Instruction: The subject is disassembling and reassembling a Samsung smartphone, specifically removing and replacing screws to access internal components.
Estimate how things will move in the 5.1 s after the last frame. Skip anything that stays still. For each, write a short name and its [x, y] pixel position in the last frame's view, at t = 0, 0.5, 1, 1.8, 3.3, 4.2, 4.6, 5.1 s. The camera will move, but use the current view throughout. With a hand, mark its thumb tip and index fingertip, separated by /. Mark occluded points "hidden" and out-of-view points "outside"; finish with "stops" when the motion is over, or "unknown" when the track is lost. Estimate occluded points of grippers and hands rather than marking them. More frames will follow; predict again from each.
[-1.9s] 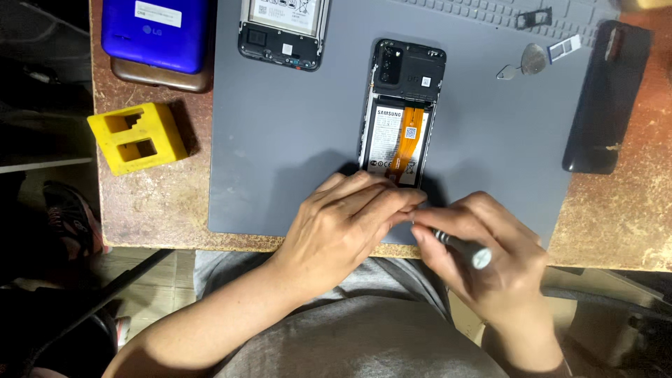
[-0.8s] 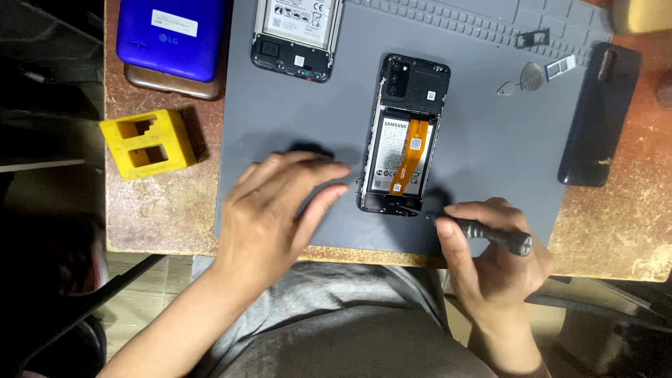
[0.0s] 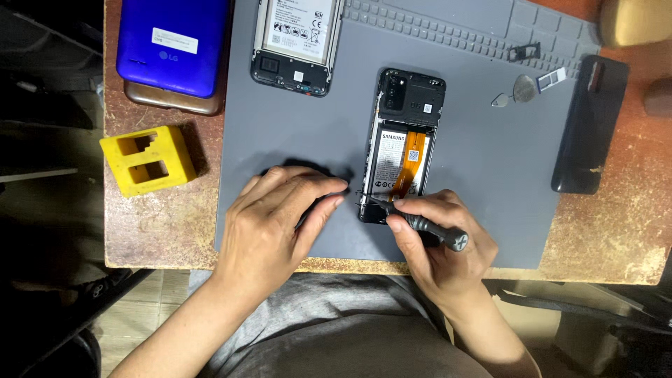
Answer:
black precision screwdriver: [418, 222] [436, 228] [491, 235] [486, 231] [481, 256] [467, 260] [467, 261] [480, 255]
left hand: [339, 198]/[341, 184] [341, 199]/[343, 185] [393, 221]/[397, 213] [423, 227]/[419, 223] [446, 230]/[435, 224] [444, 236]/[447, 223] [444, 234]/[444, 223] [392, 218]/[403, 197]
right hand: [393, 216]/[411, 208] [408, 222]/[424, 211] [479, 231]/[480, 225] [469, 225]/[473, 228] [441, 236]/[474, 243] [431, 254]/[465, 238] [442, 253]/[461, 239] [434, 240]/[460, 238]

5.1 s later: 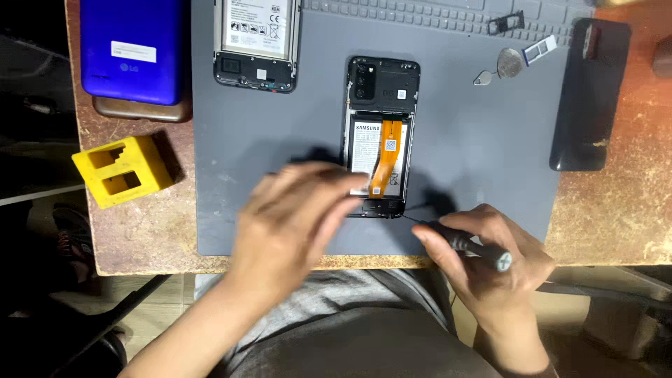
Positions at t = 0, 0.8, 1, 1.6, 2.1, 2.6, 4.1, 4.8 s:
black precision screwdriver: [462, 243] [406, 225] [395, 217] [456, 231] [476, 233] [448, 234] [428, 237] [426, 240]
left hand: [364, 211]/[371, 187] [311, 202]/[314, 190] [310, 200]/[313, 189] [325, 197]/[330, 188] [350, 198]/[357, 189] [353, 192]/[358, 186] [355, 203]/[362, 200] [355, 204]/[363, 199]
right hand: [415, 230]/[441, 226] [378, 218]/[393, 202] [371, 216]/[385, 198] [442, 235]/[452, 222] [465, 234]/[472, 223] [431, 239]/[439, 222] [412, 238]/[420, 228] [411, 239]/[418, 229]

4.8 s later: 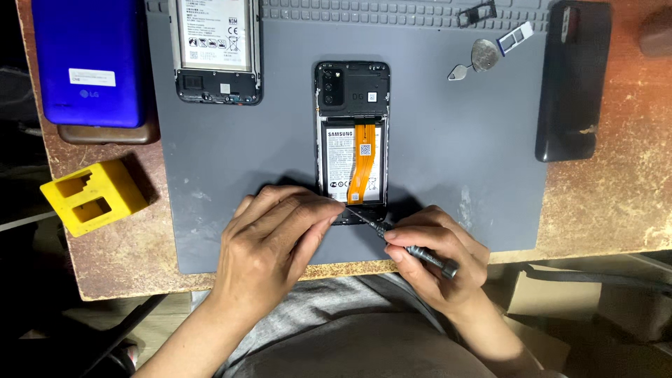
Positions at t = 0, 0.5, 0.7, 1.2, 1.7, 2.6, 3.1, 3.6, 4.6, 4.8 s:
black precision screwdriver: [406, 246] [402, 252] [401, 253] [401, 255] [400, 258] [400, 257] [414, 252] [415, 239] [388, 216] [384, 213]
left hand: [329, 214]/[336, 208] [328, 213]/[335, 210] [329, 214]/[336, 208] [329, 215]/[336, 209] [329, 212]/[336, 208] [328, 219]/[337, 213] [329, 219]/[336, 213] [326, 228]/[339, 213] [352, 229]/[345, 205] [350, 222]/[344, 202]
right hand: [391, 246]/[397, 235] [383, 253]/[389, 240] [385, 255]/[389, 243] [386, 259]/[387, 245] [386, 260]/[388, 247] [384, 260]/[385, 244] [394, 253]/[400, 237] [400, 241]/[407, 227] [341, 214]/[377, 207] [340, 225]/[375, 203]

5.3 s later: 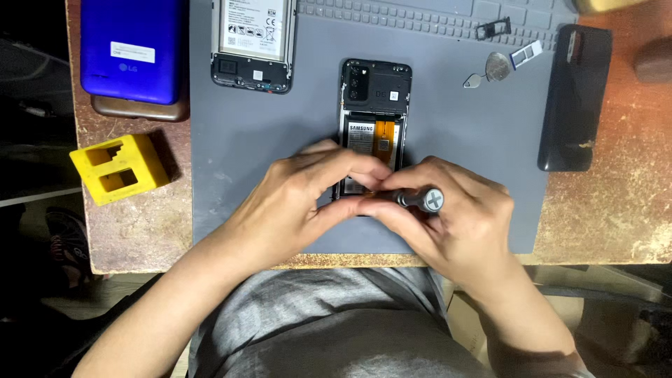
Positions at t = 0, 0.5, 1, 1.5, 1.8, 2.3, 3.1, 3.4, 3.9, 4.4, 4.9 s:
black precision screwdriver: [406, 197] [400, 203] [391, 204] [405, 209] [386, 212] [403, 212] [476, 198] [472, 197] [470, 197] [477, 208] [475, 211]
left hand: [373, 211]/[379, 176] [377, 218]/[399, 167] [366, 214]/[384, 167] [360, 214]/[380, 182] [320, 192]/[332, 168] [318, 194]/[329, 173] [383, 204]/[396, 197] [390, 199]/[397, 197] [410, 205]/[402, 193] [408, 196]/[403, 194] [409, 195]/[407, 192]
right hand: [360, 210]/[389, 185] [365, 210]/[376, 198] [357, 217]/[372, 197] [371, 220]/[375, 198] [366, 217]/[381, 208] [381, 220]/[395, 205] [462, 193]/[470, 196] [448, 193]/[460, 190] [447, 192]/[459, 189] [457, 201]/[467, 198] [446, 208]/[487, 196]

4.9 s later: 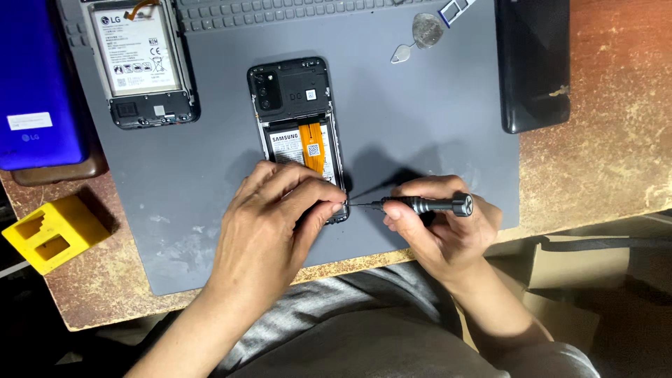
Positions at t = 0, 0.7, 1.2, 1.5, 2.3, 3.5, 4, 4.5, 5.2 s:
black precision screwdriver: [418, 205] [414, 210] [406, 175] [407, 168] [387, 214] [380, 219] [394, 249] [381, 266] [378, 248]
left hand: [340, 203]/[339, 199] [338, 204]/[335, 200] [336, 205]/[337, 202] [335, 206]/[337, 202] [365, 236]/[359, 195] [352, 238]/[357, 206] [362, 258]/[371, 210] [352, 271]/[368, 244] [359, 260]/[364, 236]
right hand: [391, 205]/[424, 188] [380, 211]/[450, 201] [376, 176]/[389, 172] [383, 166]/[393, 170] [345, 208]/[381, 207] [337, 228]/[373, 207] [342, 253]/[347, 217] [343, 279]/[366, 253] [341, 262]/[379, 255]

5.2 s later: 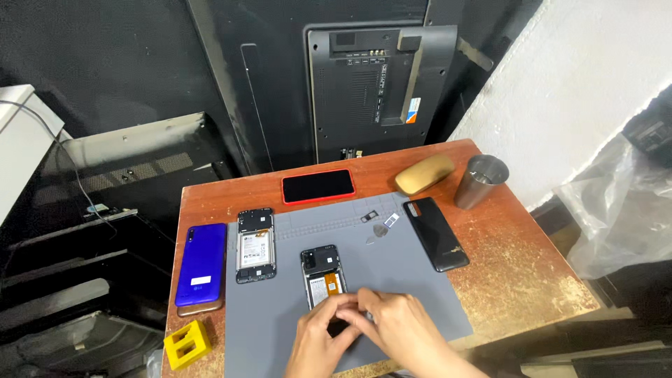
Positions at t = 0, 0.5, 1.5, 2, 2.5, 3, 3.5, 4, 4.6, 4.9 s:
black precision screwdriver: [369, 315] [372, 294] [352, 262] [352, 253] [352, 253] [352, 253] [352, 253] [352, 253] [352, 253] hidden
black phone back cover: [436, 234] [436, 234] [436, 234] [436, 234] [436, 234] [436, 234] [436, 234] [438, 206] [421, 226] [348, 259]
left hand: [357, 324]/[359, 304] [361, 300]/[364, 278] [328, 305]/[303, 255] [261, 302]/[231, 262] [213, 301]/[170, 268] [217, 235]/[173, 209] [220, 233]/[174, 202] [265, 253]/[223, 219] [322, 290]/[306, 257] [335, 278]/[329, 253]
right hand: [344, 316]/[368, 313] [354, 302]/[361, 286] [352, 275]/[345, 248] [351, 276]/[351, 248] [351, 278]/[354, 248] [353, 277]/[356, 247] [365, 274]/[368, 244] [428, 232]/[448, 211] [413, 261]/[434, 230] [349, 309]/[365, 261]

